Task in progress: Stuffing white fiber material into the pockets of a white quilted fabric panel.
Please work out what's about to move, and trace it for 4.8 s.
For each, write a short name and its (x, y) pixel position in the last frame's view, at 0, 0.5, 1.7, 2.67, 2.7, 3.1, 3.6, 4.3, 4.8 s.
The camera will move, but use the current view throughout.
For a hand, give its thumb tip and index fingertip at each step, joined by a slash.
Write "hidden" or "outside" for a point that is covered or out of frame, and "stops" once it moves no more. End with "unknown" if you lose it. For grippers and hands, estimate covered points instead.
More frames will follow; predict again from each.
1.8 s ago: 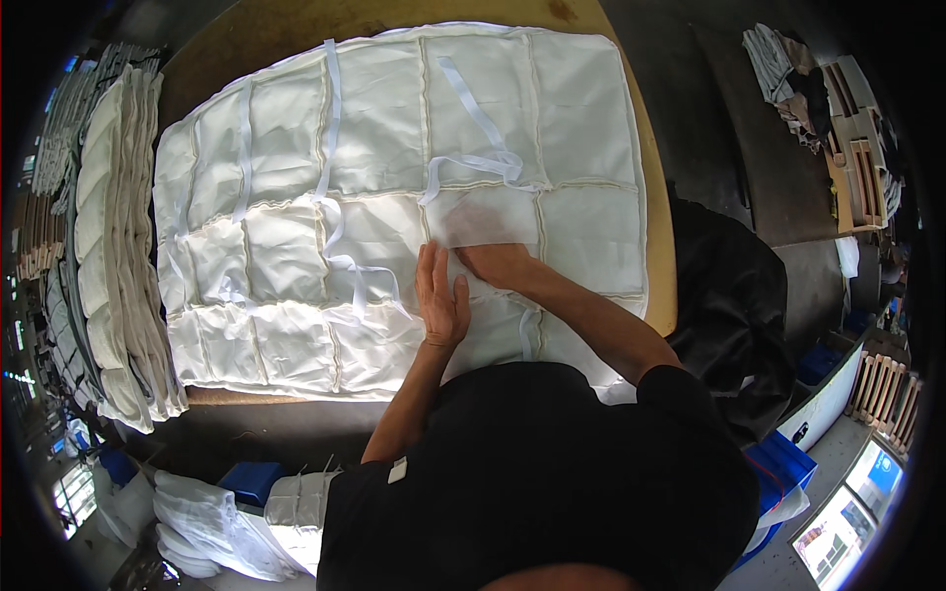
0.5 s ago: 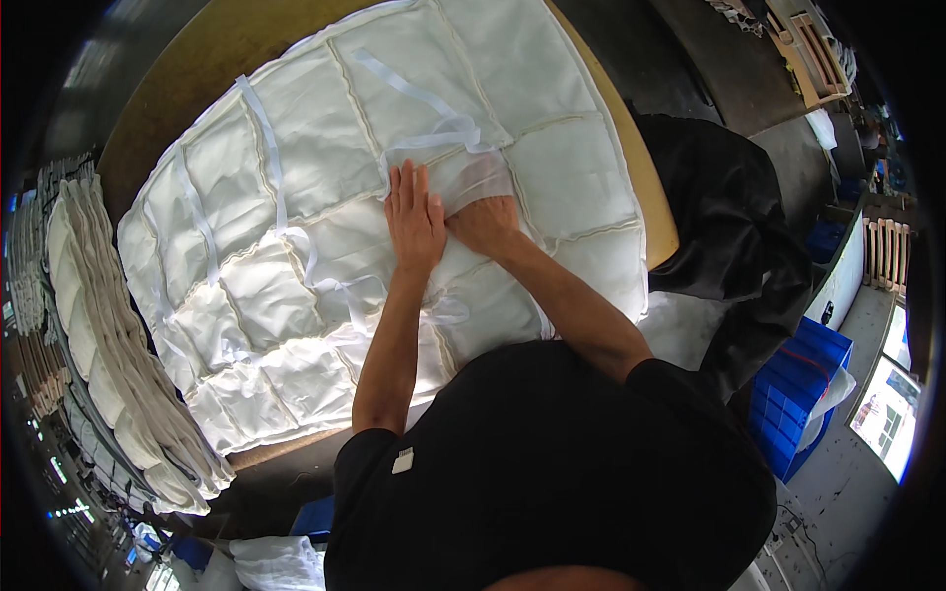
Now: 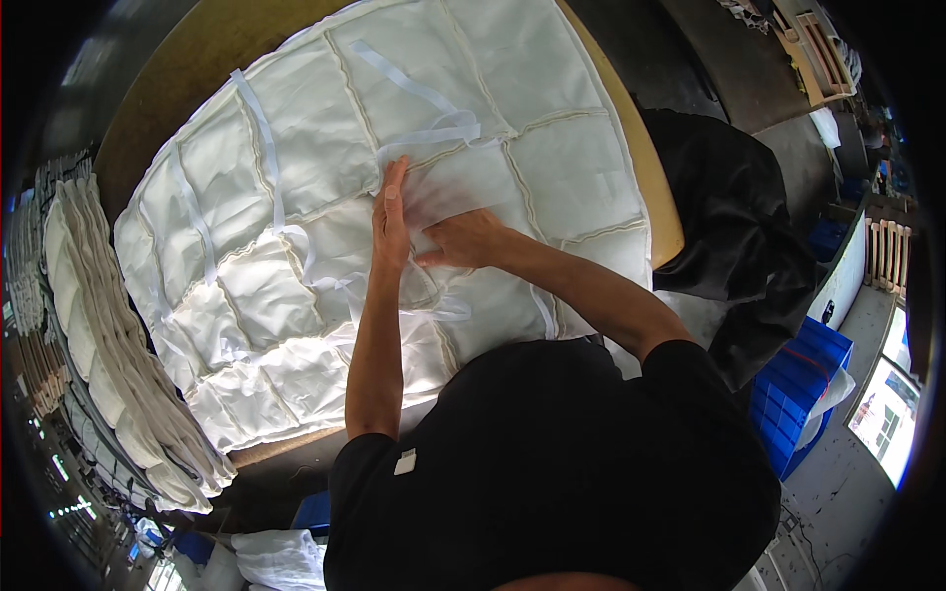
white quilted fabric panel: (352, 233) (361, 232) (648, 256) stops
clump of white fiber stuffing: hidden hidden hidden (555, 333) (560, 331) (671, 338) (669, 336) (685, 369) (681, 391)
left hand: (388, 186)/(404, 161) (403, 192)/(407, 161) (443, 205)/(434, 167) (446, 185)/(441, 153) (451, 183)/(446, 151) (646, 349)/(683, 314) (672, 309)/(679, 322) (655, 360)/(666, 327) (621, 294)/(620, 273)
right hand: (428, 266)/(427, 227) (413, 262)/(426, 238) (584, 185)/(568, 161) (559, 317)/(571, 313) (563, 318)/(573, 314) (670, 356)/(676, 342) (666, 343)/(681, 333) (695, 365)/(699, 355) (690, 385)/(695, 376)

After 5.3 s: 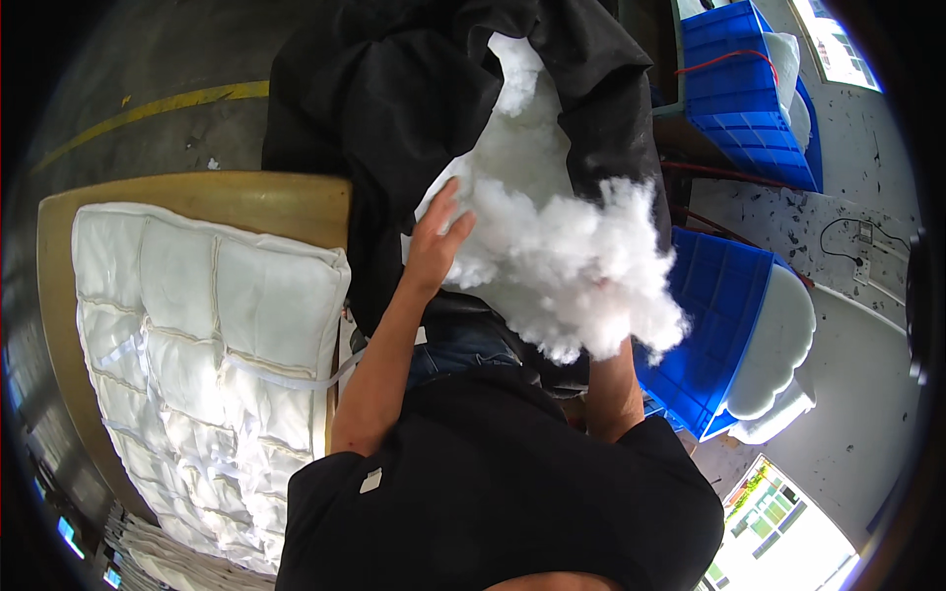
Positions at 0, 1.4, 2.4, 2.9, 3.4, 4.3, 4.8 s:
white quilted fabric panel: (192, 387) (192, 387) (209, 438) (207, 437) (204, 437) (206, 430) (202, 445)
clump of white fiber stuffing: (591, 266) (278, 397) (286, 384) (285, 399) (288, 386) (286, 390) (294, 383)
left hand: (470, 224)/(454, 189) (275, 397)/(247, 390) (257, 493)/(246, 489) (279, 401)/(262, 384) (261, 392)/(243, 375) (260, 376)/(243, 364) (248, 390)/(234, 381)
right hand: (593, 264)/(606, 241) (309, 404)/(263, 387) (299, 364)/(274, 374) (309, 413)/(245, 390) (333, 394)/(276, 402) (326, 392)/(269, 390) (322, 386)/(294, 387)

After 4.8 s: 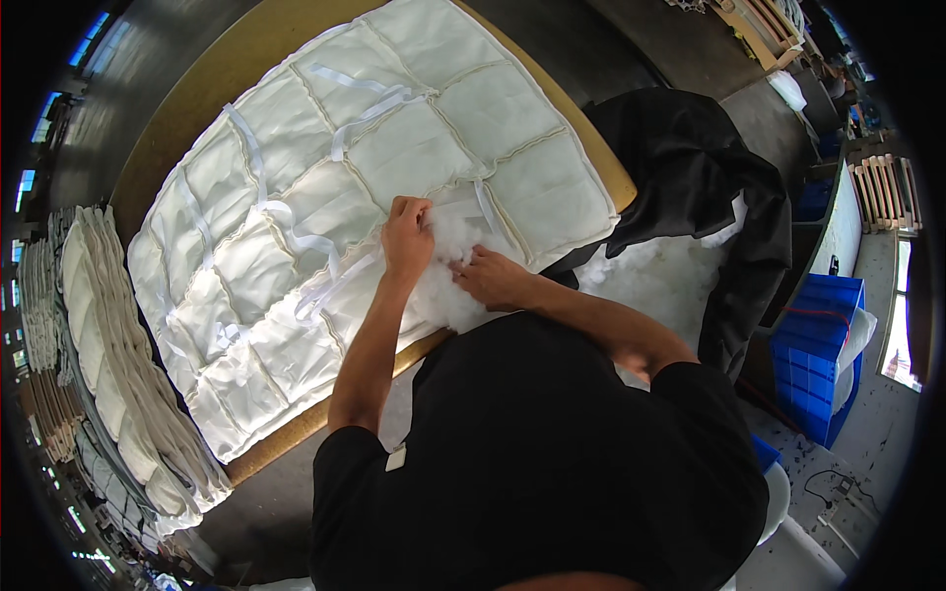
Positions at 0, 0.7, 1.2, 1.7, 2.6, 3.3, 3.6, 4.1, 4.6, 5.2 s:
clump of white fiber stuffing: (455, 266) (460, 270) (464, 269) (469, 268) (466, 270) (467, 278) (457, 262) (448, 258) (432, 225) (425, 237)
left hand: (423, 230)/(430, 211) (461, 268)/(444, 242) (463, 292)/(452, 273) (467, 299)/(450, 277) (421, 233)/(413, 205) (433, 266)/(390, 235) (466, 292)/(425, 261) (445, 286)/(429, 267) (457, 258)/(457, 257) (464, 270)/(456, 256)
right hand: (474, 289)/(452, 268) (473, 272)/(453, 249) (467, 268)/(448, 249) (449, 269)/(445, 256) (453, 252)/(444, 225) (514, 290)/(490, 237) (494, 281)/(464, 242) (478, 274)/(430, 265) (456, 222)/(431, 221) (455, 225)/(440, 225)

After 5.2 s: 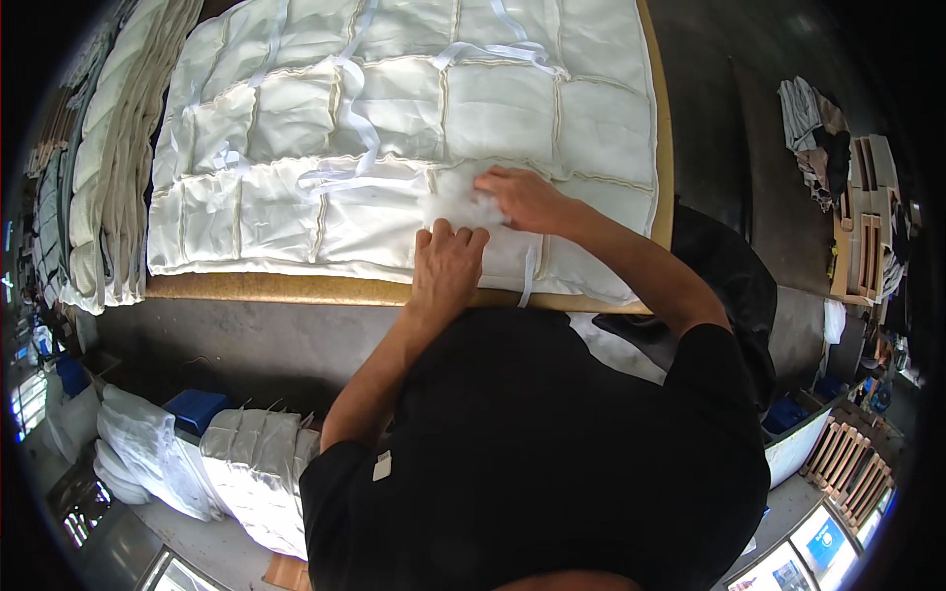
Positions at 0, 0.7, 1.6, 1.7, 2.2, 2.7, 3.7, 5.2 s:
left hand: (476, 257)/(479, 241) (472, 257)/(478, 255) (482, 258)/(480, 247) (479, 252)/(474, 241) (480, 255)/(472, 251) (466, 259)/(470, 229) (471, 256)/(458, 244) (470, 264)/(463, 239)
right hand: (498, 211)/(486, 201) (492, 244)/(474, 247) (490, 234)/(475, 224) (512, 238)/(493, 226) (503, 235)/(493, 227) (519, 271)/(516, 250) (486, 264)/(503, 260) (497, 253)/(498, 237)

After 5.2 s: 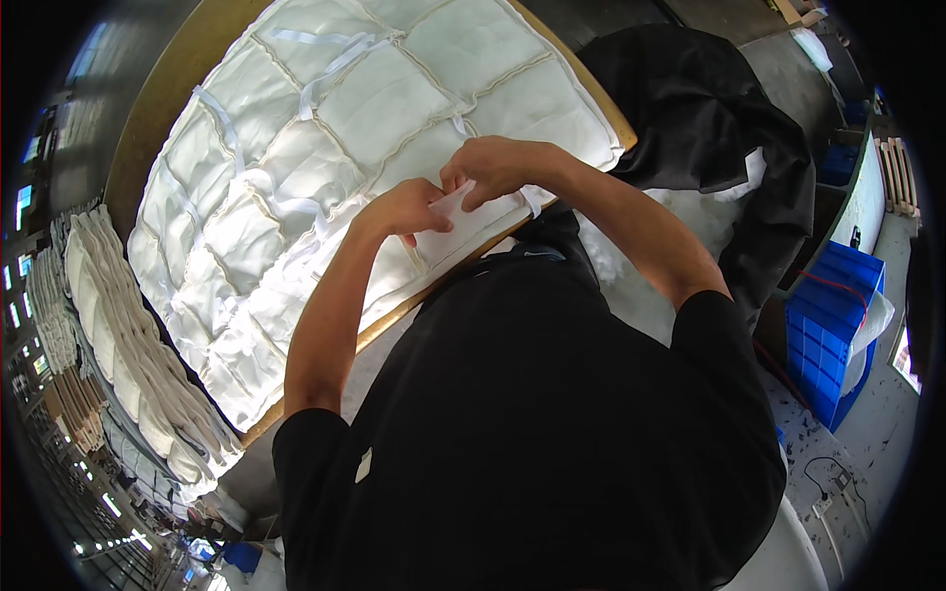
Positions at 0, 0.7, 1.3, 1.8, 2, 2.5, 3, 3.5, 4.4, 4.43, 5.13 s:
white quilted fabric panel: (319, 180) (309, 182) (315, 181) (309, 182) (306, 183) (309, 178) (312, 177) (312, 177) (282, 176) (280, 175) (272, 178)
left hand: (454, 235)/(437, 221) (416, 194)/(396, 160) (409, 203)/(391, 169) (405, 229)/(377, 216) (402, 230)/(377, 214) (372, 226)/(368, 209) (372, 200)/(363, 178) (452, 197)/(427, 164) (334, 235)/(335, 229) (335, 246)/(339, 243) (293, 270)/(288, 260)
right hand: (466, 210)/(459, 196) (446, 216)/(430, 196) (435, 199)/(448, 161) (429, 244)/(437, 218) (413, 244)/(411, 211) (422, 232)/(425, 193) (463, 209)/(457, 171) (495, 164)/(494, 119) (422, 209)/(403, 168) (425, 207)/(408, 166) (387, 230)/(391, 205)

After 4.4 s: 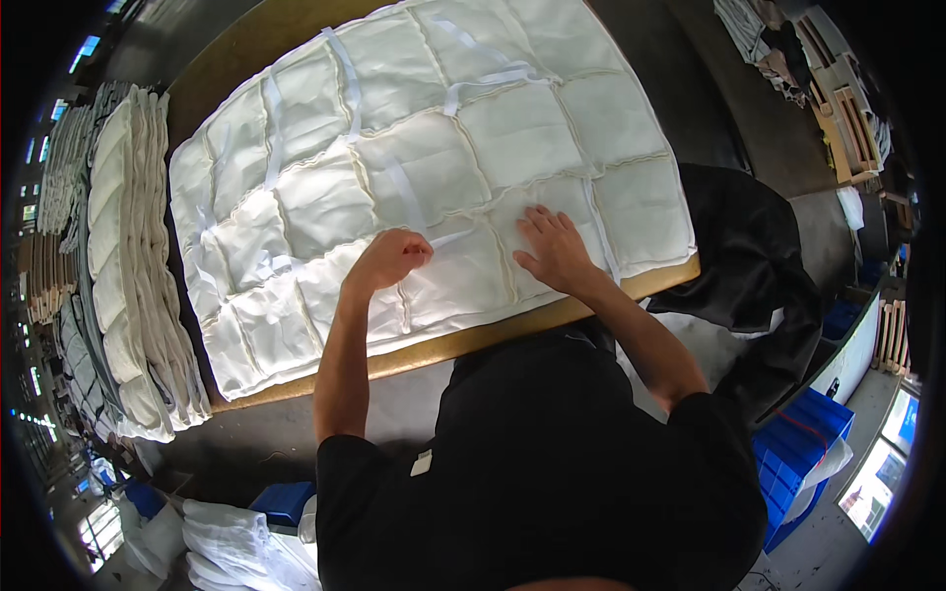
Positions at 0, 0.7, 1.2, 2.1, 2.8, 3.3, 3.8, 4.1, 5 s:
white quilted fabric panel: (423, 168) (401, 164) (689, 201) stops
clump of white fiber stuffing: hidden hidden hidden hidden (559, 321) (639, 355) (650, 378) (666, 406) (726, 435)
left hand: (423, 259)/(426, 258) (361, 261)/(357, 248) (295, 309)/(282, 295) (278, 321)/(258, 315) (452, 254)/(448, 239) (636, 297)/(661, 283) (659, 357)/(671, 346) (657, 326)/(671, 307) (665, 330)/(667, 318)
right hand: (522, 260)/(521, 217) (474, 265)/(483, 243) (510, 226)/(521, 232) (615, 250)/(611, 244) (578, 322)/(582, 327) (635, 364)/(641, 361) (636, 383)/(638, 382) (664, 406)/(666, 405) (730, 426)/(736, 416)

